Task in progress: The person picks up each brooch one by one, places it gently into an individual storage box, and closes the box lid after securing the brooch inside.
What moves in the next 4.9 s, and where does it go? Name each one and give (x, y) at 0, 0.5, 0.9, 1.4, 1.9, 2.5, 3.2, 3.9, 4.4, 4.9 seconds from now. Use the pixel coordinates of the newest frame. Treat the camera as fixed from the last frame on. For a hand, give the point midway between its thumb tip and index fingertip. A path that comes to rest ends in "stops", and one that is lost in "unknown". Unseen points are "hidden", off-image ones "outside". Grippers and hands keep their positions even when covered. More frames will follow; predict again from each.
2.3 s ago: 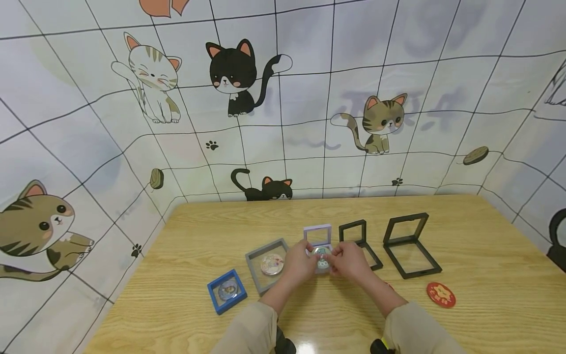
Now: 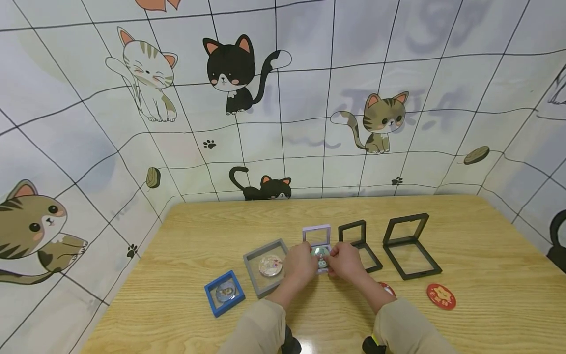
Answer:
left hand: (318, 256) (318, 260) (318, 259) (316, 258) (305, 241) (310, 238) (312, 244) (320, 256) (321, 261) (322, 267)
right hand: (331, 259) (331, 260) (331, 260) (330, 259) (338, 268) (337, 272) stops

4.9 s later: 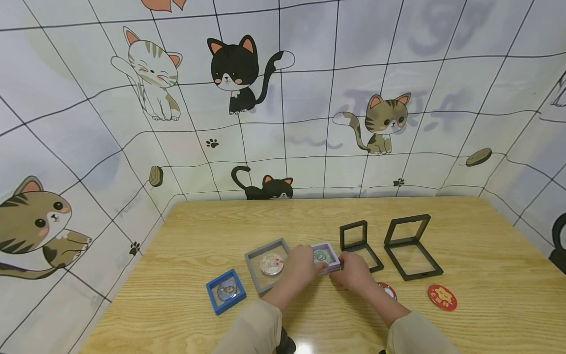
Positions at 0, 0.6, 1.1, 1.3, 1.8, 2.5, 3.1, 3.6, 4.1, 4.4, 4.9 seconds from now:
red and white round brooch: (387, 291) (387, 291) (387, 291) (387, 291) (387, 291) (383, 292) (381, 294) (381, 293) (377, 282) (373, 273) (366, 261)
left hand: (323, 267) (323, 266) (323, 267) (323, 267) (324, 272) (365, 290) (377, 295) (375, 291) (371, 280) (368, 271) (363, 260)
right hand: (338, 272) (338, 271) (338, 271) (338, 272) (342, 280) (384, 294) (390, 298) (389, 294) (385, 281) (381, 272) (376, 261)

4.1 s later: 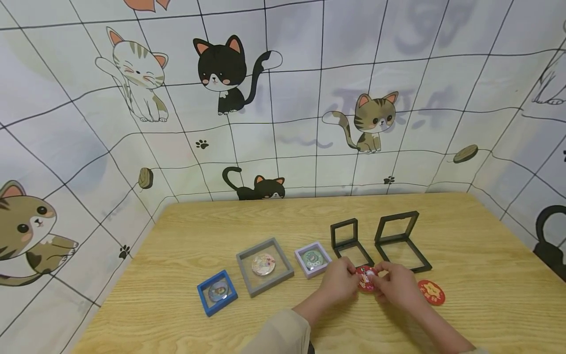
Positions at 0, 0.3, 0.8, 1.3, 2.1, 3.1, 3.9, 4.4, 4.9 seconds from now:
red and white round brooch: (367, 279) (363, 270) (356, 259) (356, 256) stops
left hand: (361, 277) (358, 268) (353, 258) (352, 253) (350, 254) (349, 261) (349, 260) (339, 228) (346, 231)
right hand: (374, 278) (371, 269) (366, 259) (366, 255) (366, 257) (367, 259) (373, 264) stops

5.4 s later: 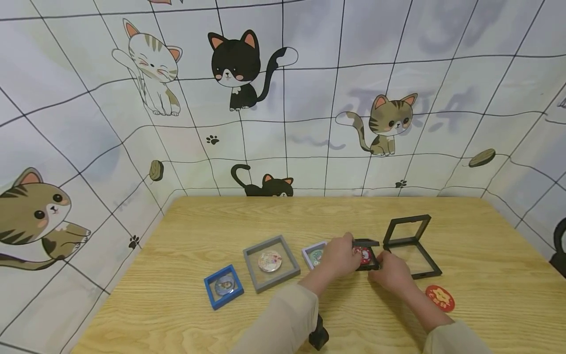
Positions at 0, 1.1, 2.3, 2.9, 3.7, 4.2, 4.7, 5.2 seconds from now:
left hand: (359, 249) (358, 267) (359, 268) (358, 269) (366, 277) (399, 295) (419, 308) (431, 313)
right hand: (380, 269) (380, 273) (379, 276) (381, 279) (390, 298) (429, 305) (450, 305) (448, 310)

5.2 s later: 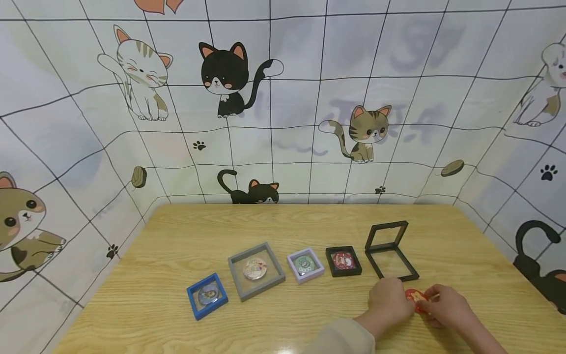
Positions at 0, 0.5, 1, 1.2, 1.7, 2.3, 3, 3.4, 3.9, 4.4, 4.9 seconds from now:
red and gold round brooch: (417, 301) (418, 301) (413, 295) (409, 293) (397, 278) (390, 265) stops
left hand: (411, 305) (409, 304) (406, 293) (403, 289) (395, 275) (386, 262) (383, 259) (386, 261) (389, 268) (391, 274) (392, 275)

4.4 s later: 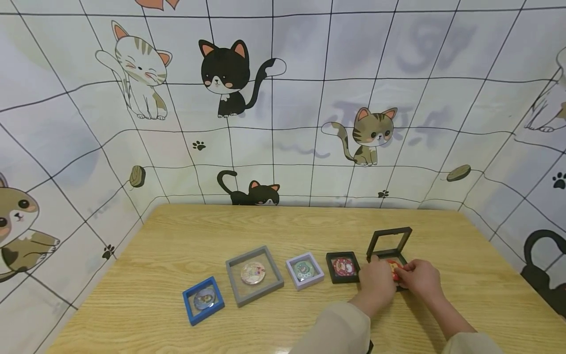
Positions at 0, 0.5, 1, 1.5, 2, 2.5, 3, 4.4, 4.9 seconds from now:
large black storage box: (393, 258) (393, 258) (393, 258) (393, 259) (392, 260) (392, 260) (393, 262) (396, 271) (396, 272)
left hand: (393, 281) (394, 282) (377, 256) (378, 230) (383, 236) (383, 239) (385, 240) (393, 263) (396, 268)
right hand: (404, 274) (405, 274) (416, 274) (414, 278) (411, 281) (412, 281) stops

